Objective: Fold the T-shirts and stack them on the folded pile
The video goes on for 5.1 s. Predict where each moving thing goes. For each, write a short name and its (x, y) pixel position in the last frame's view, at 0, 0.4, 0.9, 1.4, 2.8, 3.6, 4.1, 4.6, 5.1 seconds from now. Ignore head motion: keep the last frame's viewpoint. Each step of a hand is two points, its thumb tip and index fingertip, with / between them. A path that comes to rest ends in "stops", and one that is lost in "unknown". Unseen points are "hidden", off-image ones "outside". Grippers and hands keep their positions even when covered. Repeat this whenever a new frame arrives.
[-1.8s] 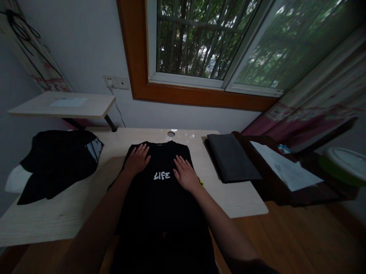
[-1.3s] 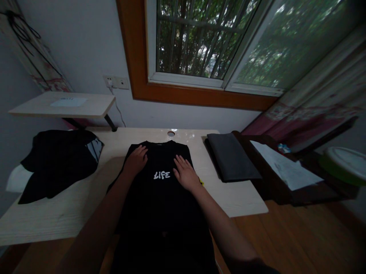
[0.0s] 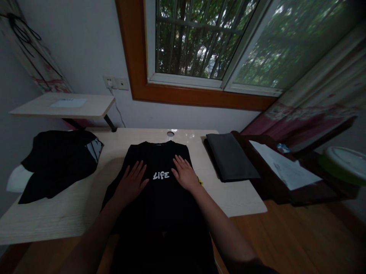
black T-shirt with white and yellow print: (158, 190) (158, 190) (158, 190) (158, 190) (159, 190) (161, 184) (161, 184) (156, 186) (148, 191)
left hand: (147, 180)/(147, 166) (143, 191)/(144, 176) (132, 186)/(133, 171) (127, 190)/(131, 176) (131, 156)/(127, 146) (134, 150)/(130, 142) (126, 169)/(123, 157) (125, 170)/(126, 162) (125, 169)/(127, 166)

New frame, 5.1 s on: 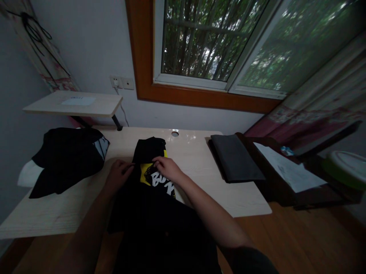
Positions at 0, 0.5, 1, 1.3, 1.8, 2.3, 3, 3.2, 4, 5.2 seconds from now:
black T-shirt with white and yellow print: (155, 190) (155, 189) (152, 188) (151, 188) (150, 188) (150, 186) (149, 186) stops
left hand: (132, 168)/(134, 165) (145, 175)/(140, 173) (137, 173)/(134, 159) (136, 174)/(133, 162) (135, 174)/(133, 164) (135, 169)/(132, 158) (129, 169)/(131, 161) (129, 170)/(131, 162) (133, 168)/(130, 158) (134, 169)/(134, 160)
right hand: (157, 164)/(151, 161) (159, 156)/(163, 141) (153, 135)/(150, 133) (148, 145)/(143, 141) (142, 145)/(139, 139) (147, 136)/(146, 137) (145, 146)/(141, 140) (140, 164)/(135, 156) (164, 166)/(164, 156) (162, 142)/(162, 136)

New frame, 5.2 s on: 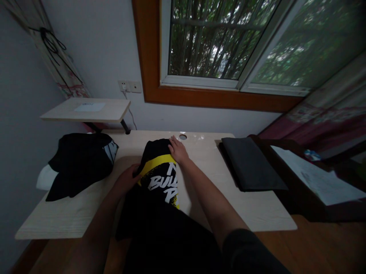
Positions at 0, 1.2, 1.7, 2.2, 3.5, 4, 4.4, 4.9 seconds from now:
black T-shirt with white and yellow print: (156, 195) (156, 196) (162, 184) (166, 178) (169, 177) (171, 180) (174, 182) (175, 182)
left hand: (142, 174)/(142, 165) (139, 175)/(137, 165) (148, 156)/(146, 150) (150, 152)/(150, 147) (151, 156)/(150, 145) (148, 189)/(147, 169) (147, 196)/(150, 188) (159, 228)/(163, 230)
right hand: (170, 146)/(170, 140) (175, 171)/(171, 174) (180, 153)/(177, 155) (180, 154)/(177, 154) (186, 161)/(185, 157) (206, 179)/(204, 170) (213, 174)/(214, 163) (218, 173)/(221, 161)

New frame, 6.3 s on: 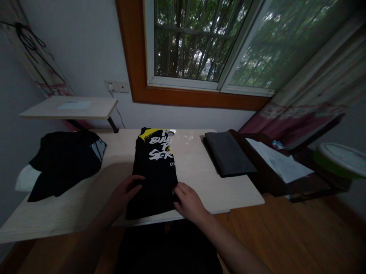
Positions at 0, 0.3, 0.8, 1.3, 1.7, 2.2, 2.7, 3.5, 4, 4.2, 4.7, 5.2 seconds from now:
left hand: (141, 186)/(143, 180) (136, 200)/(140, 197) (142, 172)/(141, 165) (138, 157)/(139, 152) (142, 149)/(142, 149) (140, 149)/(139, 149) (141, 146)/(143, 144) (139, 148)/(139, 142) (139, 159)/(138, 159) (136, 160)/(135, 161) (145, 156)/(148, 153) (146, 161)/(147, 153)
right hand: (178, 201)/(173, 196) (184, 207)/(179, 205) (187, 211)/(178, 208) (186, 210)/(180, 209) (178, 190)/(173, 191) (168, 185)/(165, 184) (167, 186)/(165, 185) (165, 191)/(162, 182) (165, 191)/(162, 182) (165, 191)/(162, 183) (163, 201)/(156, 187) (164, 214)/(155, 196)

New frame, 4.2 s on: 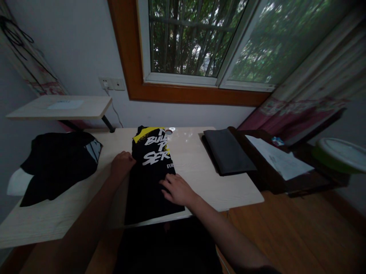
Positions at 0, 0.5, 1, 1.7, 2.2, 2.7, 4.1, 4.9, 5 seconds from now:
left hand: (133, 160)/(132, 161) (142, 156)/(145, 153) (143, 161)/(145, 153) (135, 185)/(132, 187) (137, 203)/(136, 191) (129, 215)/(126, 220) (131, 157)/(131, 152) (131, 193)/(135, 188) (130, 198)/(133, 196)
right hand: (163, 192)/(160, 183) (161, 203)/(153, 189) (161, 217)/(152, 197) (161, 207)/(153, 196) (165, 195)/(159, 183) (171, 214)/(163, 188) (162, 182)/(159, 171) (161, 196)/(157, 178) (161, 205)/(156, 184)

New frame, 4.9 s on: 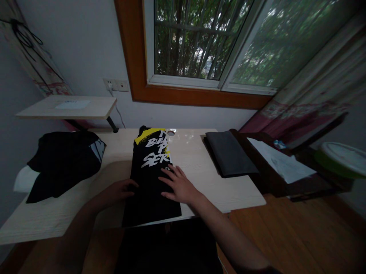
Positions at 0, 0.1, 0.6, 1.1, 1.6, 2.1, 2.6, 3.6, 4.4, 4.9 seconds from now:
left hand: (134, 193)/(138, 188) (133, 197)/(136, 195) (133, 210)/(126, 218) (135, 161)/(134, 161) (138, 145)/(136, 147) (137, 147)/(140, 139) (139, 162)/(145, 155) (133, 197)/(129, 205) (128, 189)/(137, 178) (130, 192)/(140, 190)
right hand: (163, 196)/(159, 178) (163, 205)/(158, 184) (169, 211)/(163, 190) (167, 210)/(162, 189) (167, 211)/(162, 189) (167, 213)/(161, 190) (168, 215)/(161, 190) (169, 208)/(163, 191) (175, 190)/(169, 183) (174, 190)/(170, 189)

